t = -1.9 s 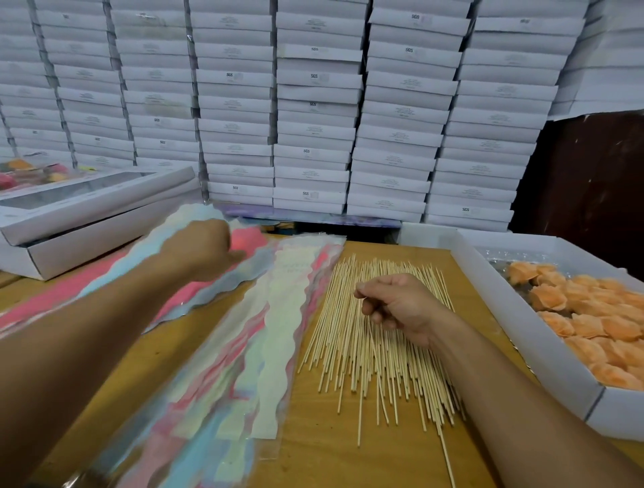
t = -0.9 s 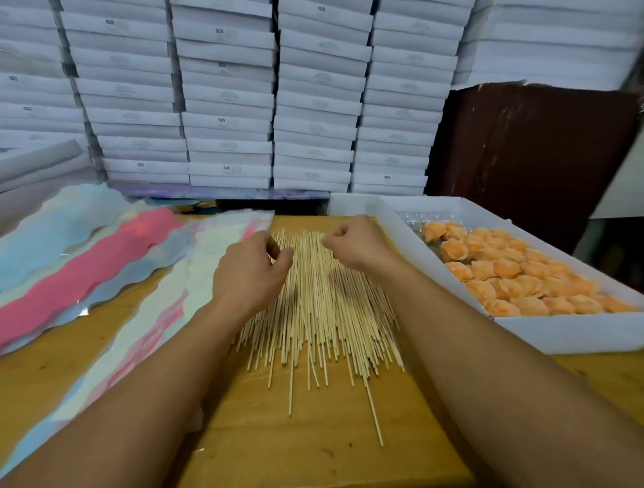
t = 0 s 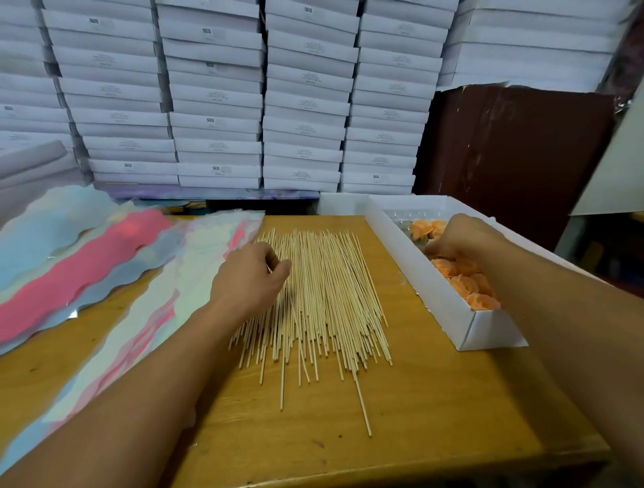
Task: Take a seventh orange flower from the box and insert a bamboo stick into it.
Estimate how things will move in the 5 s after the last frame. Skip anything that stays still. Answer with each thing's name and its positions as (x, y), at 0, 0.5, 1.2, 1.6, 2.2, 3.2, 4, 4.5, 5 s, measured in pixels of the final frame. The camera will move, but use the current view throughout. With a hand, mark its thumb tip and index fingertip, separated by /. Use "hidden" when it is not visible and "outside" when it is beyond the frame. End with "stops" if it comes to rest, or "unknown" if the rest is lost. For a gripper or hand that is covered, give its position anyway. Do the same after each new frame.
orange artificial flower: hidden hidden hidden (423, 208) (339, 233) (272, 242) (248, 228) (248, 230) (234, 225)
bamboo stick: hidden hidden hidden hidden hidden hidden hidden (328, 320) (310, 328)
left hand: (289, 255)/(279, 268) (290, 257)/(280, 269) (290, 257)/(280, 270) (288, 257)/(278, 269) (288, 256)/(279, 268) (288, 243)/(282, 247) (263, 231)/(265, 242) (261, 233)/(263, 244) (241, 224)/(256, 231)
right hand: (417, 249)/(448, 244) (429, 254)/(443, 243) (432, 243)/(445, 238) (419, 215)/(425, 210) (330, 237)/(335, 229) (317, 249)/(316, 266) (313, 261)/(309, 267) (309, 261)/(311, 267) (268, 272)/(270, 286)

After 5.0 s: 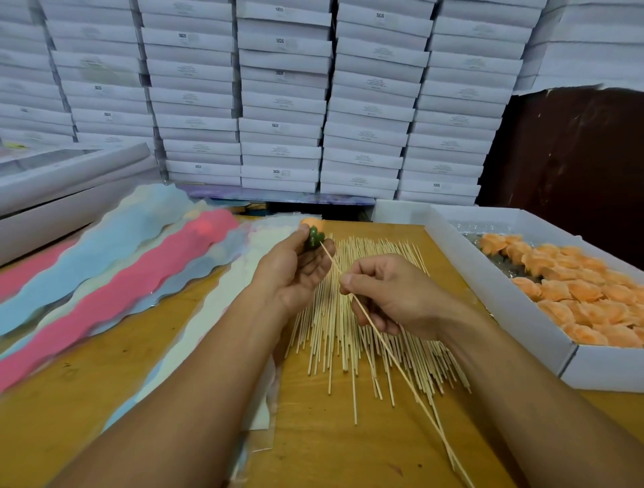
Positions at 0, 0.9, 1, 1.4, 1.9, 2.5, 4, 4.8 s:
orange artificial flower: (313, 229) (315, 226) (315, 226) (316, 226) (315, 225) (312, 225) (332, 233) (330, 231)
bamboo stick: (382, 342) (373, 349) (373, 349) (373, 350) (370, 353) (364, 358) (341, 361) (351, 361)
left hand: (312, 228)/(325, 235) (313, 223)/(328, 235) (313, 224)/(327, 235) (314, 224)/(328, 235) (315, 225)/(325, 234) (319, 233)/(324, 238) (341, 237)/(344, 250) (337, 236)/(337, 246)
right hand: (340, 279)/(342, 293) (334, 282)/(329, 295) (333, 282)/(328, 294) (334, 281)/(329, 293) (335, 282)/(328, 293) (332, 280)/(326, 292) (334, 283)/(328, 298) (336, 283)/(331, 297)

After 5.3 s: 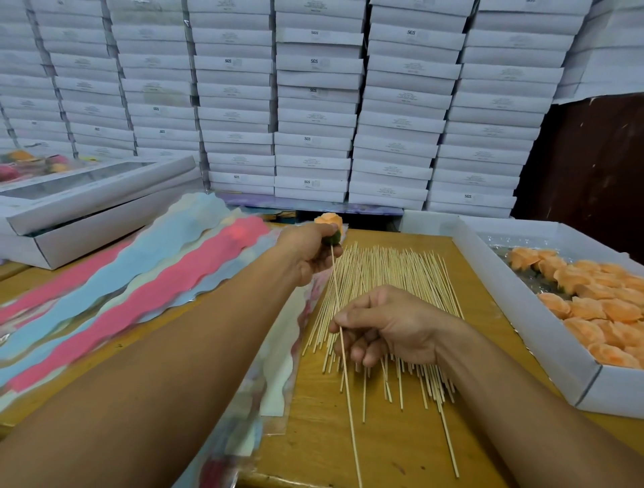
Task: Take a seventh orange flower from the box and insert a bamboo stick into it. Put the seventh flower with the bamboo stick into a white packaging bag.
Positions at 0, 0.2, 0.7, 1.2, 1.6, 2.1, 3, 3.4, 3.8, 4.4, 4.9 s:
orange artificial flower: (329, 225) (323, 223) (325, 220) (322, 215) (343, 209) (343, 209) (341, 210) (345, 208) (347, 209) (367, 206) (386, 215)
bamboo stick: (344, 360) (336, 360) (338, 354) (341, 346) (345, 331) (345, 331) (345, 330) (347, 330) (348, 328) (351, 315) (355, 304)
white wavy packaging bag: (285, 337) (285, 337) (285, 337) (285, 337) (285, 337) (285, 337) (285, 337) (285, 337) (266, 314) (254, 333) (287, 360)
left hand: (336, 228)/(336, 237) (329, 225)/(328, 233) (329, 224)/(331, 230) (328, 215)/(330, 229) (312, 241)/(310, 246) (273, 256)/(278, 260) (293, 265)/(291, 258) (286, 248)/(289, 243) (294, 279)/(278, 237) (308, 285)/(309, 267) (332, 312)/(329, 295)
right hand: (334, 323)/(329, 334) (329, 345)/(329, 352) (330, 338)/(330, 345) (331, 329)/(334, 338) (338, 310)/(336, 318) (337, 312)/(335, 320) (337, 312)/(337, 321) (339, 312)/(339, 319) (340, 311)/(340, 318) (345, 297)/(338, 303) (354, 285)/(349, 291)

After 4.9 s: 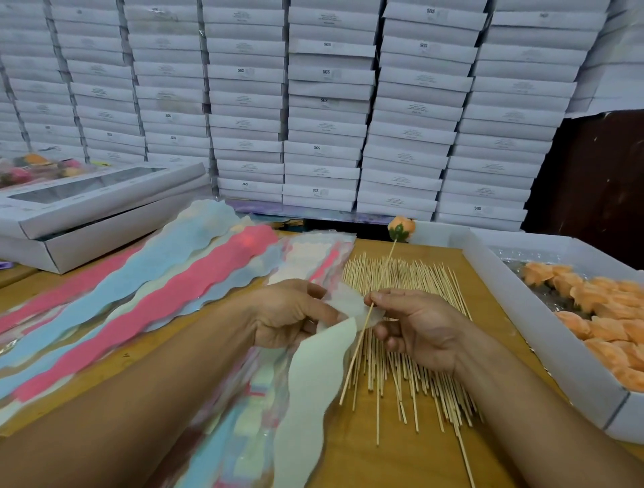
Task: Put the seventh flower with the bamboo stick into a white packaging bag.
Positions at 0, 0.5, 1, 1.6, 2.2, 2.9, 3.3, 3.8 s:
orange artificial flower: (401, 228) (362, 215) (365, 214) (435, 201) (492, 203) (485, 206) (464, 205) (447, 202)
bamboo stick: (367, 319) (362, 344) (364, 345) (400, 301) (415, 256) (401, 249) (394, 252) (387, 259)
white wavy packaging bag: (312, 387) (329, 370) (332, 368) (334, 391) (317, 404) (318, 402) (319, 404) (321, 407)
left hand: (344, 326)/(340, 308) (332, 265)/(334, 276) (337, 283)/(342, 293) (349, 302)/(346, 301) (352, 311)/(351, 280) (358, 323)/(353, 273) (362, 325)/(350, 284) (362, 327)/(345, 292)
right hand: (367, 299)/(361, 304) (352, 322)/(352, 330) (355, 323)/(352, 330) (400, 287)/(393, 293) (418, 247)/(413, 251) (403, 243)/(397, 250) (395, 244)/(390, 251) (387, 253)/(383, 257)

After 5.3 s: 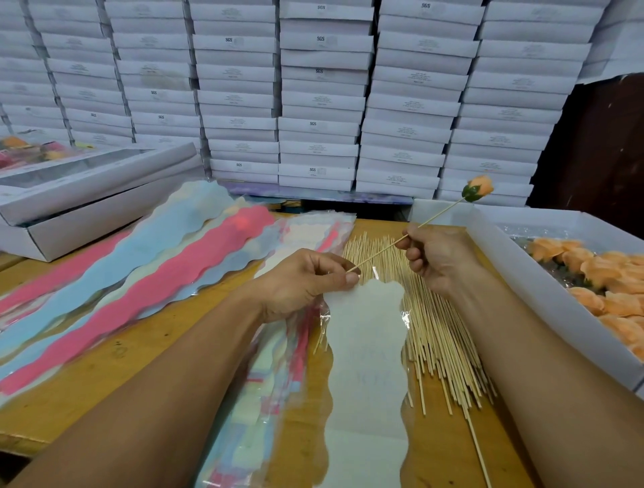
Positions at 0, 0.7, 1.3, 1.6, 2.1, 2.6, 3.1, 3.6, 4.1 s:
orange artificial flower: (477, 189) (398, 178) (404, 180) (402, 190) (406, 198) (366, 200) (408, 222) (380, 232) (361, 233)
bamboo stick: (404, 237) (372, 257) (364, 253) (359, 260) (361, 281) (347, 307) (356, 317) (349, 327) (341, 332)
white wavy packaging bag: (365, 387) (390, 381) (346, 376) (337, 378) (349, 382) (348, 369) (336, 379) (335, 368) (336, 363)
left hand: (355, 279)/(353, 291) (351, 266)/(360, 289) (362, 264)/(353, 255) (356, 280)/(351, 254) (367, 279)/(362, 260) (354, 262)/(350, 248) (359, 269)/(356, 253) (357, 262)/(350, 252) (351, 234)/(347, 249)
right hand: (405, 230)/(402, 237) (367, 251)/(365, 257) (355, 270)/(351, 270) (366, 234)/(354, 249) (381, 234)/(378, 238) (357, 235)/(349, 248) (379, 224)/(374, 229) (387, 221)/(353, 240) (361, 230)/(351, 240)

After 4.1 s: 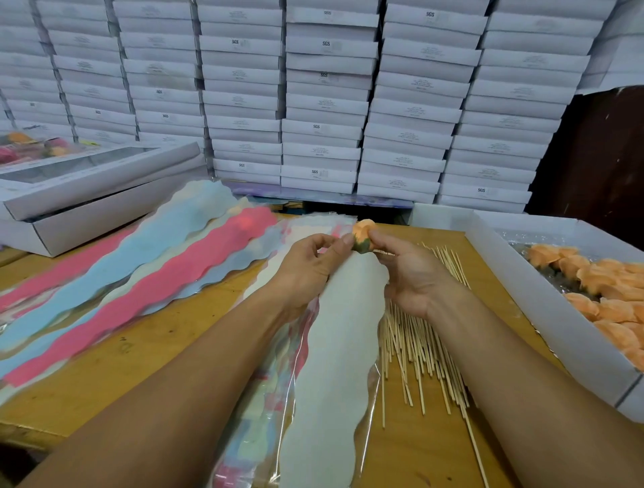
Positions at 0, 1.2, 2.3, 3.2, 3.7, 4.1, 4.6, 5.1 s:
orange artificial flower: (364, 235) (347, 269) (403, 257) (333, 163) (352, 142) (376, 150) (303, 126) (246, 185)
white wavy packaging bag: (337, 362) (334, 364) (313, 351) (320, 288) (323, 261) (335, 257) (266, 240) (182, 266)
left hand: (355, 236)/(350, 251) (339, 232)/(338, 251) (370, 285)/(364, 307) (331, 257)/(333, 261) (331, 257)/(328, 258) (337, 258)/(331, 259) (265, 247)/(264, 245) (172, 283)/(177, 271)
right hand: (364, 233)/(354, 242) (360, 225)/(339, 262) (404, 245)/(408, 245) (320, 296)/(319, 312) (305, 296)/(307, 303) (314, 288)/(314, 294) (297, 292)/(294, 305) (301, 307)/(301, 311)

